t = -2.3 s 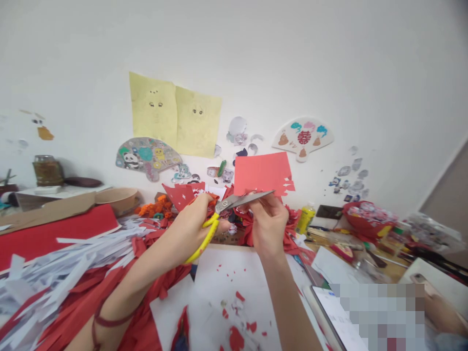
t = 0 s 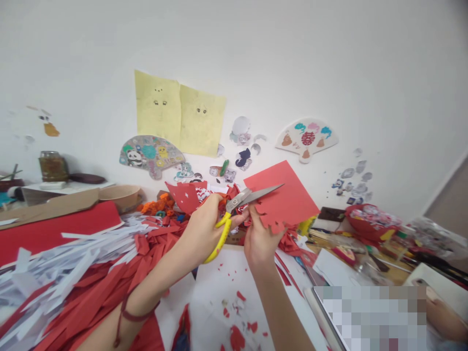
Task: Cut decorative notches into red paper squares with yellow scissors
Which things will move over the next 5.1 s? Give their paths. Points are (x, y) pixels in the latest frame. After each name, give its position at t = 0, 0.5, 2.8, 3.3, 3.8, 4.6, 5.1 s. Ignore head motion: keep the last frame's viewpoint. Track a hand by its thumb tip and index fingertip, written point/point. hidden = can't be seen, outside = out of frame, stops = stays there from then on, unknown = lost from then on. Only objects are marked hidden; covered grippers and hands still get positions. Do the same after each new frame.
yellow-handled scissors: (230, 208) (230, 208) (231, 210) (230, 210) (201, 189) (211, 196) (219, 199)
notched red paper square: (282, 196) (280, 196) hidden hidden (271, 193) (254, 198) (247, 194)
left hand: (239, 216)/(227, 211) (238, 216)/(227, 212) (228, 219)/(223, 216) (231, 221)/(221, 216) (223, 202)/(209, 201) (228, 208)/(218, 204) (225, 208)/(216, 205)

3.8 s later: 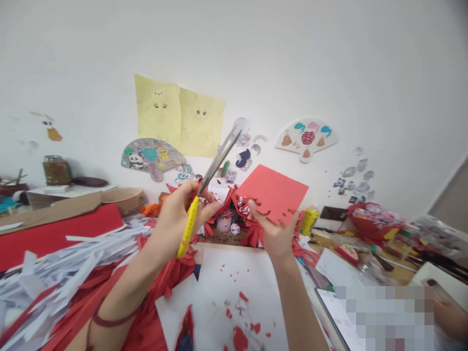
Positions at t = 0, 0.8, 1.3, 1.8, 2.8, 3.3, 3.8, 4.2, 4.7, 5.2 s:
yellow-handled scissors: (201, 190) (212, 197) (219, 199) (216, 196) (232, 227) (176, 183) (158, 184) (206, 204) (183, 182) (198, 204)
notched red paper square: (271, 193) (254, 199) (247, 195) (256, 184) (321, 183) (315, 169) (292, 325) (261, 252) (218, 186) (274, 170)
left hand: (223, 203)/(209, 202) (228, 208)/(218, 205) (225, 209)/(217, 206) (228, 208)/(218, 207) (228, 231)/(225, 227) (204, 195)/(195, 197) (181, 202)/(171, 202) (213, 217)/(205, 211) (201, 194)/(189, 191) (205, 212)/(196, 205)
right hand: (249, 209)/(260, 200) (233, 217)/(239, 204) (231, 204)/(229, 212) (248, 198)/(246, 214) (309, 188)/(299, 194) (307, 187)/(300, 199) (298, 343)/outside (264, 276)/(269, 296) (223, 215)/(225, 217) (267, 195)/(266, 195)

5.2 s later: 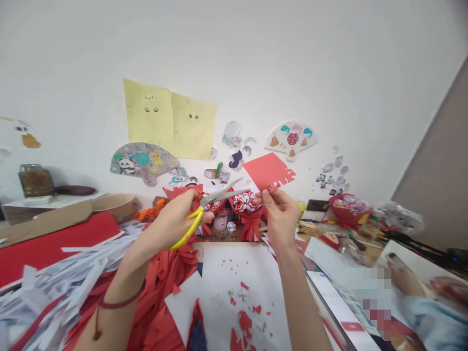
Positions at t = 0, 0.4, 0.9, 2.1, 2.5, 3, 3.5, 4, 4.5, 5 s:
yellow-handled scissors: (203, 205) (215, 211) (216, 212) (226, 208) (230, 207) (233, 208) (229, 206) (221, 215) stops
notched red paper square: (268, 172) (242, 175) (243, 176) (260, 168) (263, 170) (267, 173) (258, 170) (246, 186) (250, 186) (252, 186)
left hand: (211, 211)/(201, 206) (225, 219)/(213, 212) (223, 220)/(212, 215) (234, 214)/(220, 216) (234, 217)/(225, 219) (241, 217)/(229, 219) (235, 214)/(220, 219) (226, 222)/(210, 213) (227, 222)/(213, 219) (224, 221)/(214, 219)
right hand: (264, 193)/(263, 193) (248, 202)/(248, 200) (249, 205)/(248, 202) (255, 197)/(256, 200) (255, 197)/(259, 204) (254, 197)/(257, 206) (258, 195)/(258, 201) (262, 205)/(257, 201) (268, 207)/(262, 206) (265, 206)/(262, 203)

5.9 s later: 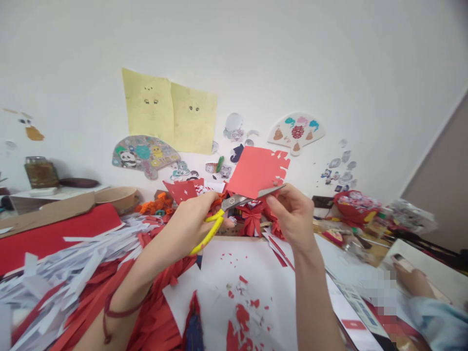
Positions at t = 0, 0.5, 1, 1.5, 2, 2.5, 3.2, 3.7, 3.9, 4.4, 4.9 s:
notched red paper square: (257, 172) (263, 161) (265, 158) (259, 173) (257, 172) (255, 168) (255, 168) (253, 169) (252, 171) (261, 159) (262, 157)
left hand: (225, 212)/(220, 214) (230, 213)/(222, 215) (229, 212)/(217, 215) (224, 215)/(207, 212) (229, 215)/(218, 211) (232, 217)/(221, 208) (236, 214)/(224, 207) (233, 214)/(221, 211) (231, 214)/(219, 208) (228, 215)/(216, 211) (227, 215)/(213, 213)
right hand: (267, 196)/(269, 197) (266, 192)/(267, 197) (263, 190)/(262, 193) (272, 186)/(270, 189) (267, 189)/(265, 189) stops

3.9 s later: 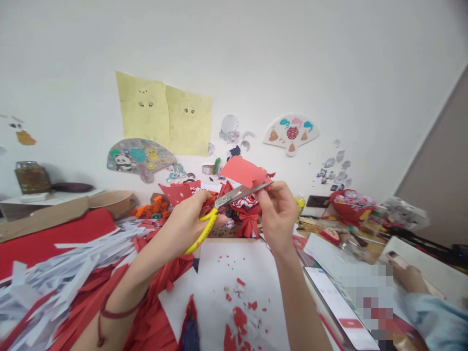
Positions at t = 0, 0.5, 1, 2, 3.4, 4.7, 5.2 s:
notched red paper square: (245, 173) (252, 161) (254, 159) (255, 164) (249, 164) (254, 161) (254, 161)

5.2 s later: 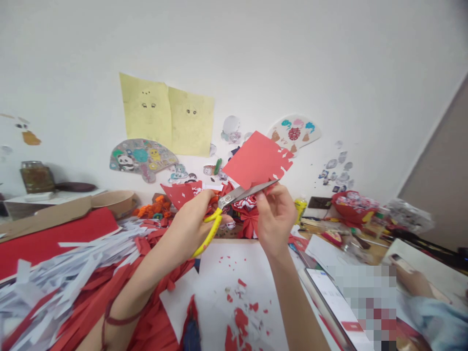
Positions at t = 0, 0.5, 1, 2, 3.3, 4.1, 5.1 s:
notched red paper square: (257, 162) (256, 163) (254, 165) (253, 169) (290, 178) (281, 184) (276, 185)
right hand: (259, 192)/(262, 200) (259, 193)/(261, 197) (260, 194)/(260, 198) (261, 195)/(261, 196) (258, 188)/(262, 176) (250, 190)/(259, 176) (249, 192)/(265, 176)

